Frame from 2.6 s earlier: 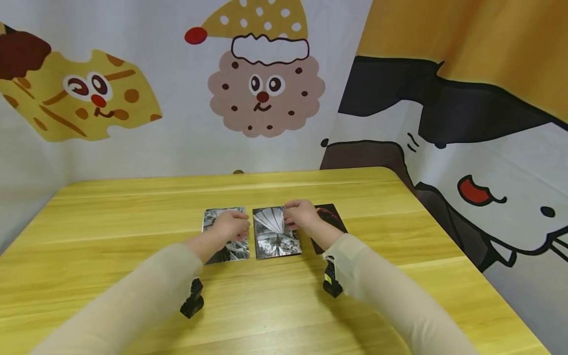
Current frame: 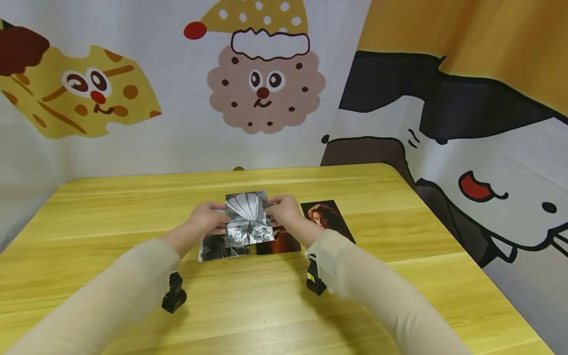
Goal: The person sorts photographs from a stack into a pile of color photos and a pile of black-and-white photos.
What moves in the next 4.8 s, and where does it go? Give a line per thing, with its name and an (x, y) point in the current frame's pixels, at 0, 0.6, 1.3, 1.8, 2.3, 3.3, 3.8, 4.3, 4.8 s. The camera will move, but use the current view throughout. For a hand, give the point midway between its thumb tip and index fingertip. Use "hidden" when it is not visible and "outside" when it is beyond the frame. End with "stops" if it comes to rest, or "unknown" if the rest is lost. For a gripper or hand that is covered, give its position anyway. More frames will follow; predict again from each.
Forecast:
black-and-white photo with fan pattern: (248, 218) (231, 224) (224, 228) stops
dark photo with fiery orange figure: (280, 241) (280, 241) (280, 241) (280, 241) (280, 241) (277, 226) (278, 221) (282, 217) (293, 212)
left hand: (228, 213) (210, 219) (202, 219) (215, 212) (247, 215) (254, 216) (256, 213) (261, 210) (272, 207)
right hand: (266, 206) (251, 212) (246, 219) (260, 216) (285, 210) (295, 208) (293, 209) (298, 207) (309, 207)

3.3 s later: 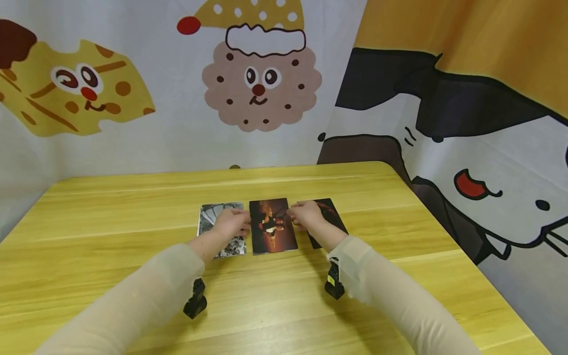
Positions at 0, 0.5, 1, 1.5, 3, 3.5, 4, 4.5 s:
dark photo with fiery orange figure: (272, 226) (274, 220) (278, 215) (290, 210) (316, 212) (319, 227) stops
left hand: (250, 215) (252, 212) (257, 208) (268, 206) (297, 211) (288, 209) (257, 209) (252, 211)
right hand: (291, 207) (289, 208) (294, 206) (305, 206) (334, 208) (339, 207) (312, 209) (294, 214)

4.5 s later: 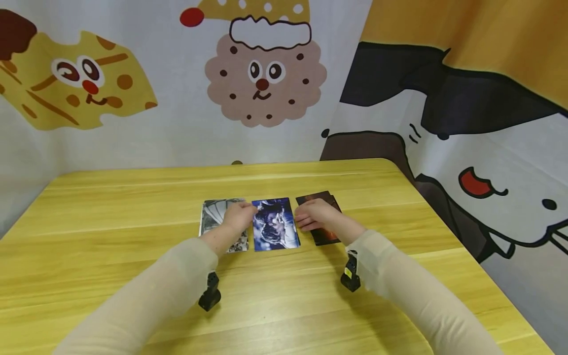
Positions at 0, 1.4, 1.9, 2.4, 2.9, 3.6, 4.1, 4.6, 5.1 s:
blue and white character photo: (275, 224) (278, 212) (281, 209) (293, 207) (306, 206) (323, 209) (329, 211) (327, 221) (327, 221)
left hand: (255, 208) (256, 207) (260, 205) (273, 202) (285, 201) (301, 205) (308, 209) (298, 203) (266, 200)
right hand: (297, 211) (295, 209) (298, 207) (310, 203) (322, 203) (337, 205) (343, 207) (349, 207) (325, 205)

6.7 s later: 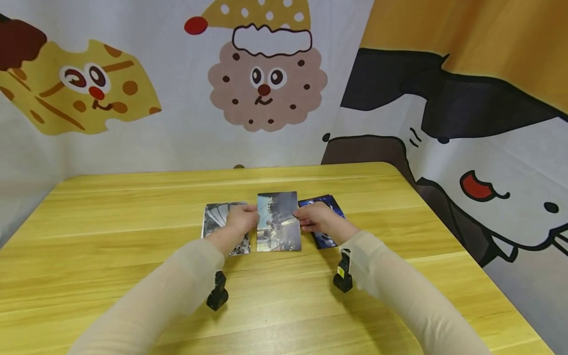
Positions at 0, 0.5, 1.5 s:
color photo of outdoor scene: (279, 222) (281, 219) (303, 209)
left hand: (258, 212) (262, 207) (282, 199)
right hand: (296, 214) (298, 207) (319, 196)

